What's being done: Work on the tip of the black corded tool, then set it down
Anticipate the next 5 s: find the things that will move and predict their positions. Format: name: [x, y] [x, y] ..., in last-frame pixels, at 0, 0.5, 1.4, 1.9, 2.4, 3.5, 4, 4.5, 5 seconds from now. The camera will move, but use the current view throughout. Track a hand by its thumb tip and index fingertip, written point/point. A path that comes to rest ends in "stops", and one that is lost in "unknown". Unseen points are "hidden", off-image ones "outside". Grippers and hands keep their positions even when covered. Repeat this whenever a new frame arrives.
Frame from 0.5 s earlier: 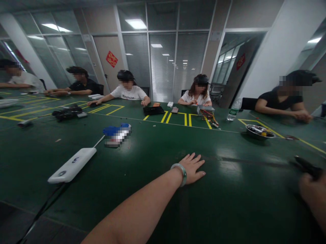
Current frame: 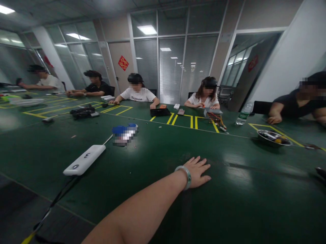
black corded electric screwdriver: hidden outside [184, 160] [183, 159] [185, 160] [190, 163] [188, 163] stops
left hand: [213, 179]/[211, 166] [216, 181]/[213, 160] [207, 173]/[209, 151] [208, 170]/[209, 160] [205, 172]/[207, 164] [212, 174]/[210, 171] [212, 174]/[210, 171] [213, 170]/[211, 171] [213, 171]/[209, 171]

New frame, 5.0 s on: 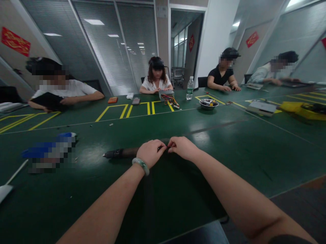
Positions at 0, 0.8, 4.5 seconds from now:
left hand: [166, 147]/[164, 149] [161, 142]/[164, 140] [167, 160]/[165, 140]

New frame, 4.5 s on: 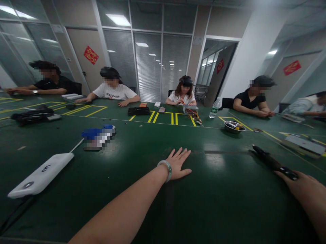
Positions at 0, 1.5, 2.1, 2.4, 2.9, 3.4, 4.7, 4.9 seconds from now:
left hand: [191, 172]/[191, 152] [184, 159]/[185, 154] [186, 162]/[186, 159] [187, 162]/[187, 160] [187, 162]/[187, 160] [189, 162]/[188, 162] [189, 164]/[188, 159] [186, 163]/[187, 159]

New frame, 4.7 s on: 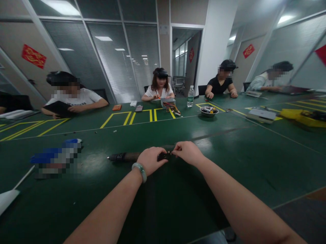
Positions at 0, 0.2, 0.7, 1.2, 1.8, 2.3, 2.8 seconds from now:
black corded electric screwdriver: [136, 157] [136, 157] [136, 157] [135, 157] [135, 157] [130, 159] [123, 160]
right hand: [174, 153]/[176, 154] [174, 155]/[176, 155] [172, 156]/[173, 156] [170, 156]/[172, 156] [169, 156]/[169, 154] stops

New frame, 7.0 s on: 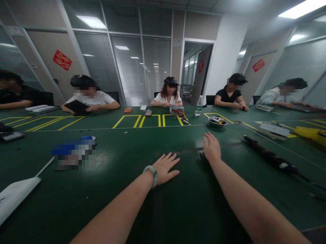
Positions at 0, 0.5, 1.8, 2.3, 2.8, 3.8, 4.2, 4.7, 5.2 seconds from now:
black corded electric screwdriver: [269, 155] [267, 153] hidden [210, 153] [143, 160] [145, 160] [145, 159] [145, 159] [148, 159]
right hand: [205, 139]/[205, 134] [282, 155]/[294, 159] unknown

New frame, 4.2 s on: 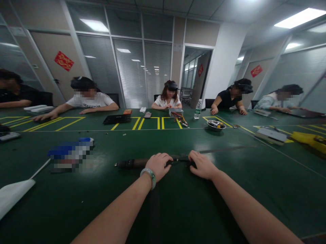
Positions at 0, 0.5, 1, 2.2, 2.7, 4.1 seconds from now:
right hand: [192, 167]/[191, 163] [188, 167]/[188, 167] [181, 163]/[182, 164] [177, 169]/[178, 168] [177, 168]/[179, 169] [175, 166]/[175, 166]

